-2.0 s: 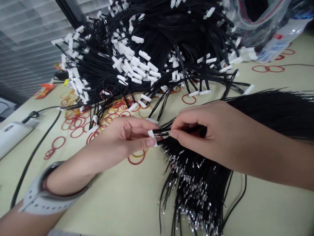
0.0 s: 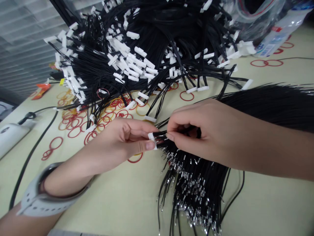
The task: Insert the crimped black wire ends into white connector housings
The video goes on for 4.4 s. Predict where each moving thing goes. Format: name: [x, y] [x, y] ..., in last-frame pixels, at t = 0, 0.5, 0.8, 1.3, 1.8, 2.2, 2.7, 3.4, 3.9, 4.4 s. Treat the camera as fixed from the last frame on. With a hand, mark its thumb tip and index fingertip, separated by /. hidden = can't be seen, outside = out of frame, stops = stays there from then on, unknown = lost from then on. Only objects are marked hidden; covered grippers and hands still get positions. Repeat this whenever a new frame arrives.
white connector housing with black wires: [153, 140] [153, 140] [153, 140] [153, 139] [154, 142] [155, 143] [156, 146] [154, 140] [156, 144] [156, 140]
black crimped wire: [164, 136] [165, 135] [164, 134] [162, 136] [160, 139] [160, 140] [160, 142] [160, 137] [160, 140] [163, 139]
left hand: [159, 144]/[167, 140] [161, 145]/[169, 139] [161, 146]/[168, 141] [159, 144]/[163, 141] [160, 146]/[163, 138] [161, 147]/[165, 140] [163, 151]/[170, 140] [161, 144]/[164, 134] [164, 151]/[172, 144] [162, 146]/[170, 138]
right hand: [176, 134]/[180, 145] [175, 132]/[180, 142] [176, 131]/[179, 141] [169, 133]/[174, 141] [167, 135]/[170, 144] [166, 138]/[172, 148] [167, 139]/[170, 148] [165, 135]/[168, 142] [166, 142]/[172, 149] [167, 140]/[165, 141]

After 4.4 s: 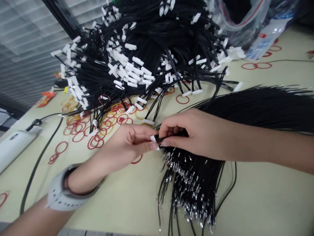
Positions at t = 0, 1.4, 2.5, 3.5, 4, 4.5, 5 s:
white connector housing with black wires: [155, 142] [146, 134] [149, 138] [147, 134] stops
black crimped wire: hidden hidden hidden hidden [170, 140] [162, 132] [162, 130]
left hand: [160, 147]/[167, 139] [152, 136]/[158, 127] [154, 139]/[161, 130] [153, 134]/[156, 127] stops
right hand: [164, 141]/[162, 143] [167, 131]/[154, 121] [167, 140]/[161, 141] [180, 149]/[180, 150] [176, 138]/[167, 140] [167, 130]/[168, 136] [169, 129]/[173, 136]

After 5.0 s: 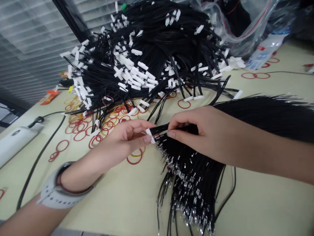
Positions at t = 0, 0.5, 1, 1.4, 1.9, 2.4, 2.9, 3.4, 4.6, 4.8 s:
white connector housing with black wires: [150, 136] [152, 138] [153, 138] [153, 139] [154, 140] [155, 142] [157, 143] [155, 143] [157, 144] [157, 145]
black crimped wire: [164, 133] [165, 136] [164, 136] [164, 137] [164, 139] [162, 142] [165, 141] [163, 142] [161, 143] [161, 144]
left hand: [155, 137]/[157, 128] [154, 138]/[158, 129] [156, 140]/[159, 130] [155, 141]/[159, 131] [158, 141]/[162, 134] [160, 144]/[162, 137] [163, 145]/[166, 136] [160, 145]/[163, 136] [162, 148]/[168, 139] [162, 147]/[169, 139]
right hand: [171, 132]/[174, 139] [174, 135]/[181, 143] [174, 135]/[177, 143] [173, 135]/[178, 142] [172, 137]/[177, 145] [170, 141]/[171, 149] [172, 140]/[178, 150] [172, 143]/[173, 151] [166, 142]/[169, 150] [165, 144]/[171, 151]

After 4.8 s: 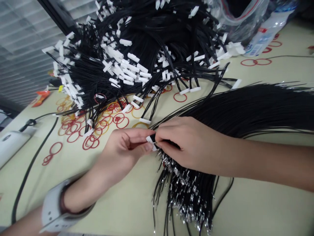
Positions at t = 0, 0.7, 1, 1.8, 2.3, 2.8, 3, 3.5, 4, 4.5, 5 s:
white connector housing with black wires: [151, 143] [147, 135] [145, 134] [147, 137] [149, 141] [148, 139] [155, 148] [142, 132] stops
black crimped wire: [156, 142] [153, 127] [157, 133] [157, 139] [155, 138] hidden hidden hidden hidden hidden hidden
black crimped wire: hidden hidden hidden hidden hidden hidden hidden hidden [166, 137] [160, 129] [167, 122]
left hand: [156, 145]/[163, 137] [151, 137]/[155, 129] [150, 136]/[155, 126] [152, 139]/[154, 129] [154, 144]/[159, 135] [147, 144]/[158, 135] [151, 148]/[160, 142] [148, 130]/[149, 132] [147, 131]/[150, 129] [147, 131]/[149, 128] [146, 131]/[149, 127]
right hand: [160, 141]/[166, 148] [159, 122]/[155, 127] [169, 131]/[157, 134] [167, 136]/[156, 141] [165, 133]/[157, 139] [163, 133]/[161, 136] [173, 143]/[169, 148] [177, 148]/[185, 153] [172, 134]/[173, 139] [165, 129]/[169, 136] [174, 124]/[181, 133]

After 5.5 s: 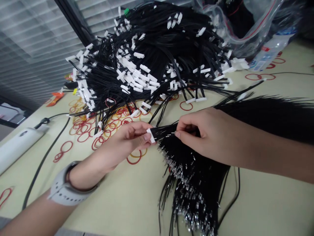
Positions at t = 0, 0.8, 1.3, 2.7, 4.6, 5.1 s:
white connector housing with black wires: [151, 136] hidden hidden [153, 138] [157, 139] [155, 147]
black crimped wire: [173, 133] [165, 133] [161, 131] [165, 137] [164, 139] [166, 144]
right hand: [179, 133]/[185, 141] [172, 132]/[168, 135] [170, 127]/[160, 128] [171, 137]/[164, 130] [168, 139]/[165, 145] [176, 152]/[164, 152]

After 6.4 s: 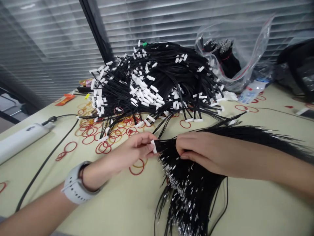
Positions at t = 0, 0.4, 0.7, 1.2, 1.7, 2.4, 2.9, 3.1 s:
black crimped wire: [177, 148] [170, 143] [170, 145] [170, 147] stops
left hand: [157, 145]/[161, 143] [158, 146]/[163, 146] [158, 147]/[163, 147] stops
right hand: [183, 153]/[187, 160] [176, 142]/[177, 149] [176, 144]/[177, 150] [175, 148]/[179, 154] [177, 150]/[179, 155] [174, 149]/[178, 156] stops

